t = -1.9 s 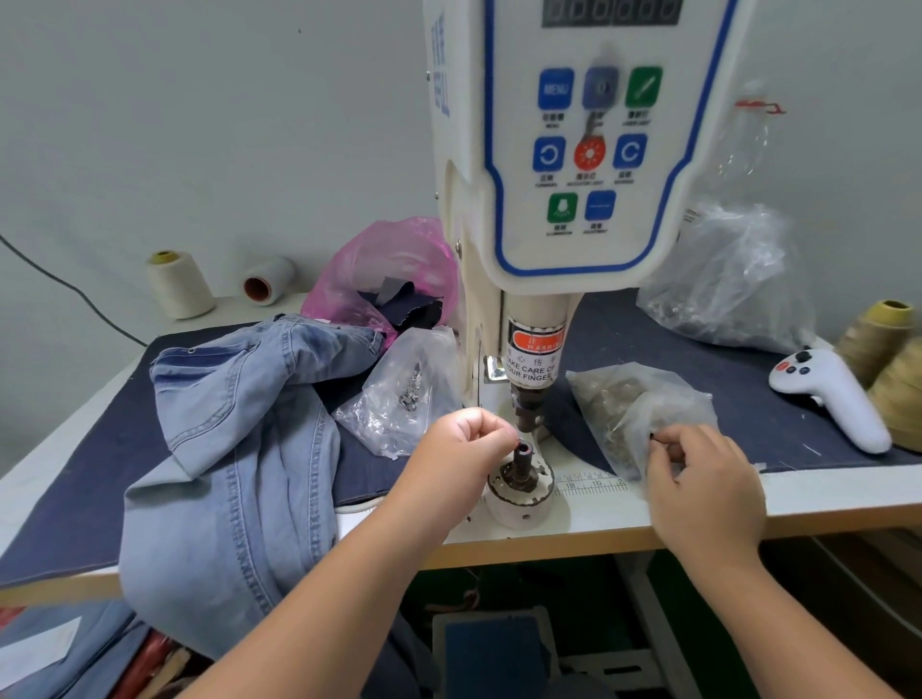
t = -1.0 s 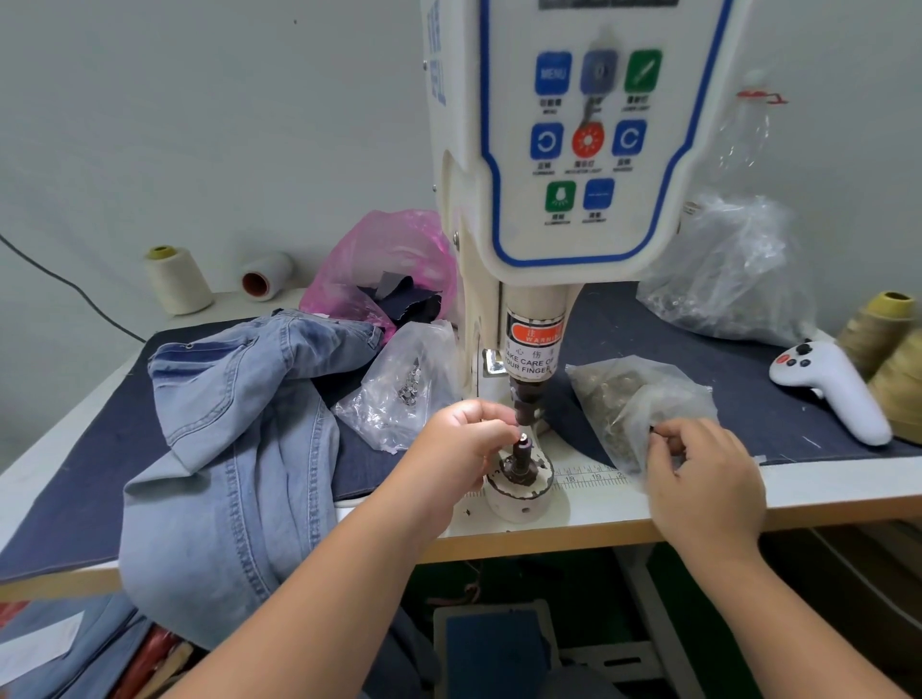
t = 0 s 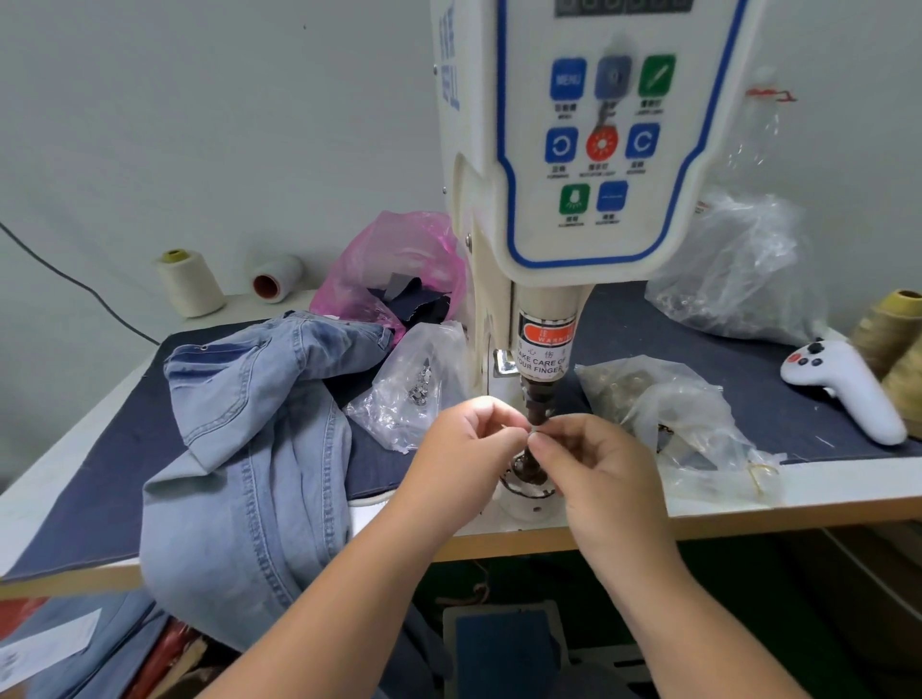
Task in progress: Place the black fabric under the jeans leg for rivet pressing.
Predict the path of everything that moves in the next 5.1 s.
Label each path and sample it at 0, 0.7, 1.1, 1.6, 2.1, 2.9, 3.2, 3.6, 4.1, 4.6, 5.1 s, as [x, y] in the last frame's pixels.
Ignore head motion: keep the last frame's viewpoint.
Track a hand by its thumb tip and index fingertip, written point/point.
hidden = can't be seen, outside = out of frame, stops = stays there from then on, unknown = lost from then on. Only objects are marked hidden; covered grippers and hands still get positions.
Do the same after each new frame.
right hand: [528, 434]/[527, 433] [528, 430]/[529, 420] [538, 464]/[542, 452] [544, 493]/[547, 480] [547, 519]/[549, 506] [561, 539]/[562, 521] [560, 542]/[562, 525] [563, 552]/[564, 539] [572, 559]/[572, 545] stops

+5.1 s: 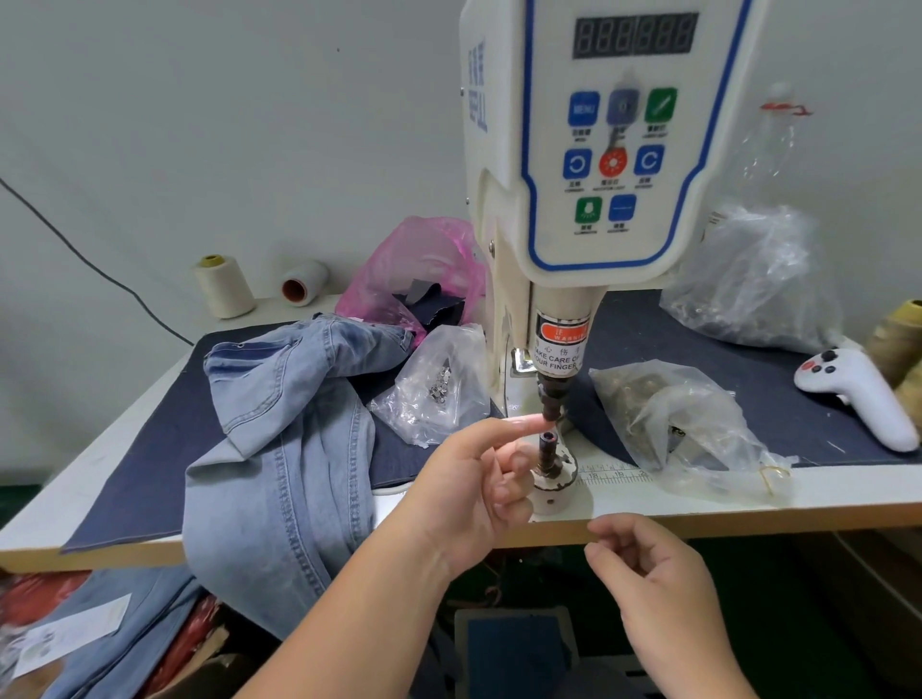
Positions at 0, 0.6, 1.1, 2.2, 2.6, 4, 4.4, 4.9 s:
light blue jeans: [288, 454] [288, 454] [288, 454] [288, 454] [288, 454] [292, 470] [330, 519] [365, 589]
black fabric piece: [434, 306] [446, 299] [436, 303] [450, 436] [427, 552] [441, 575] [408, 577] [447, 583]
left hand: [544, 438]/[559, 426] [433, 314]/[442, 309] [436, 328]/[441, 332] [427, 448]/[417, 442] [426, 455]/[434, 462] [346, 557]/[360, 530] [338, 446]/[316, 435] [418, 491]/[402, 491]
right hand: [582, 549]/[580, 537] [635, 498]/[633, 480] [622, 491]/[619, 458] [453, 447]/[457, 440] [439, 501]/[435, 476] [473, 547]/[462, 553] [387, 591]/[389, 538] [425, 493]/[423, 495]

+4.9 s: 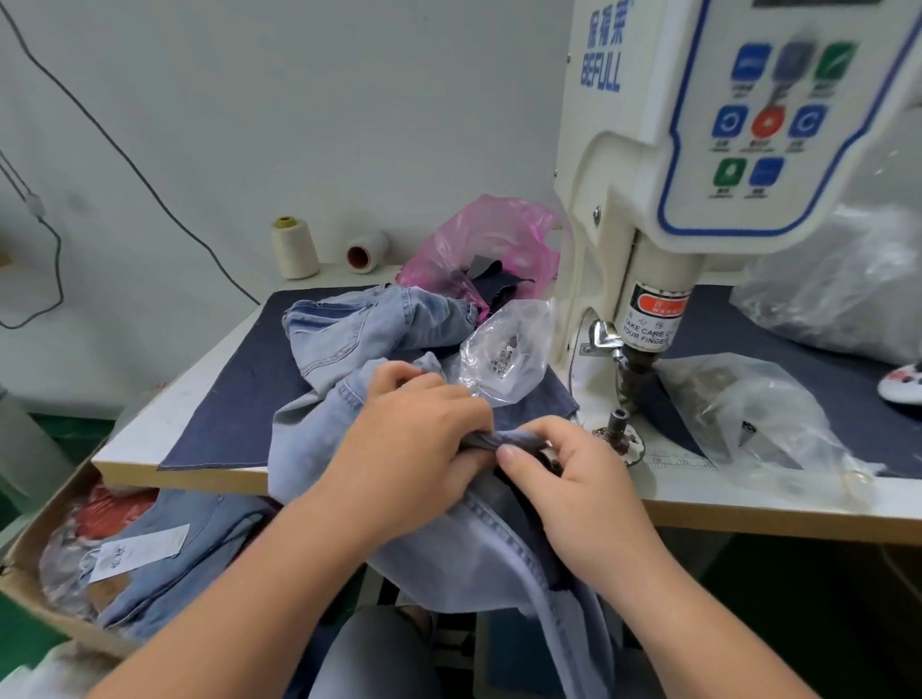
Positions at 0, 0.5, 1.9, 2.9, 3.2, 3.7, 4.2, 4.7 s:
light blue jeans: [432, 533] [436, 483] [444, 517] [443, 476] [435, 467] [436, 458] [430, 469] [439, 493]
black fabric piece: [536, 526] [563, 529] [702, 496] [721, 538] [731, 569] [812, 606] [832, 633] [739, 589]
left hand: [494, 446]/[478, 445] [463, 381]/[469, 369] [581, 376]/[582, 385] [628, 478]/[643, 504] [614, 436]/[630, 440] [682, 512]/[667, 490] [647, 463]/[647, 464] [693, 486]/[752, 511]
right hand: [499, 450]/[498, 451] [526, 530]/[571, 553] [640, 471]/[621, 487] [682, 454]/[636, 447] [672, 484]/[660, 503] [745, 477]/[677, 504] [782, 490]/[736, 477] [708, 454]/[717, 464]

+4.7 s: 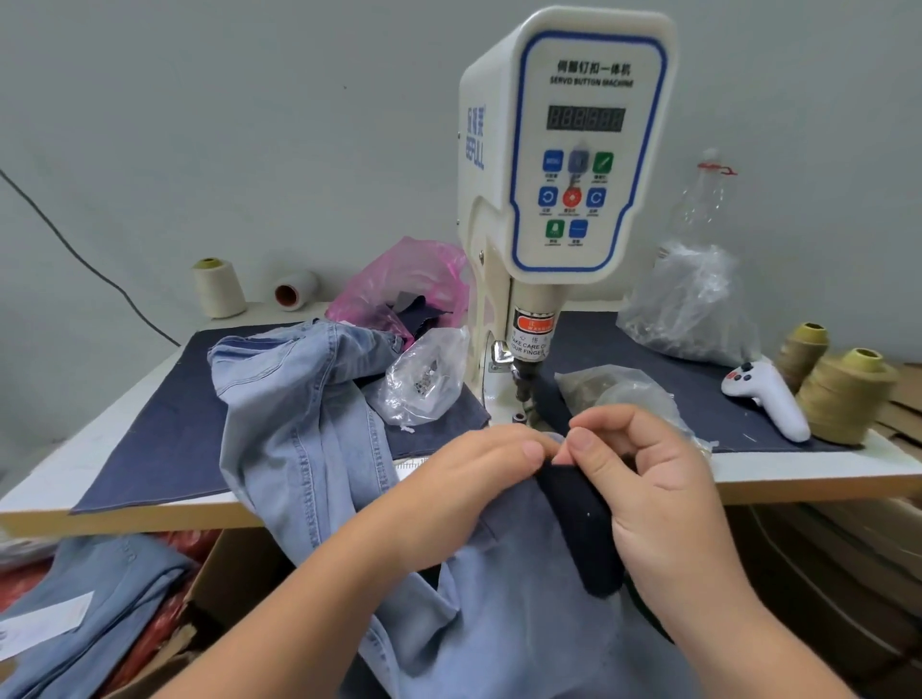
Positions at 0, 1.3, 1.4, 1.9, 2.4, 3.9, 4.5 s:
light blue jeans: [360, 483] [412, 533] [414, 534] [438, 535] [413, 502] [419, 511] [416, 518]
black fabric piece: [583, 522] [522, 513] [525, 521] [538, 488] [534, 464] [536, 491] [544, 461]
left hand: [549, 451]/[590, 465] [528, 464]/[492, 486] [521, 476]/[482, 485] [513, 432]/[489, 439] [508, 430]/[493, 426] [535, 434]/[522, 434] [525, 445]/[521, 428]
right hand: [562, 429]/[564, 433] [548, 503]/[569, 504] [546, 506]/[567, 504] [550, 487]/[568, 498] [553, 448]/[558, 446] [531, 463]/[537, 476] [561, 428]/[554, 437]

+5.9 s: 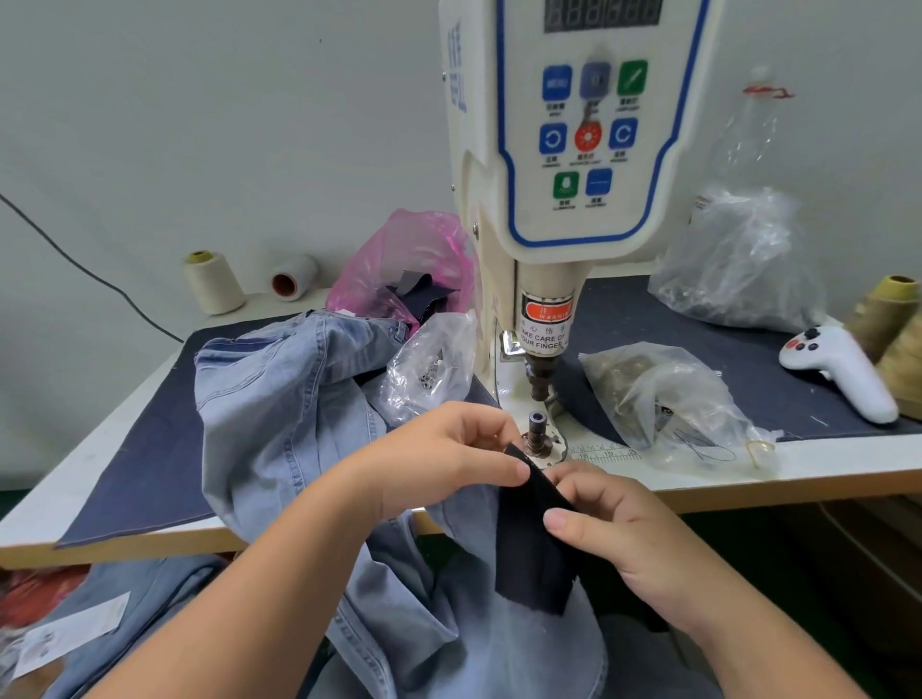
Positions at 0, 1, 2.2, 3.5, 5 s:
light blue jeans: [403, 548] [412, 552] [476, 506] [483, 505] [482, 521]
black fabric piece: [533, 536] [580, 504] [575, 448] stops
left hand: [528, 476]/[512, 479] [519, 469]/[493, 462] [519, 422]/[521, 412] [525, 424]/[504, 407] [525, 424]/[504, 406]
right hand: [542, 522]/[547, 534] [583, 491]/[577, 459] [585, 415]/[587, 405] [600, 422]/[605, 405] [594, 423]/[603, 412]

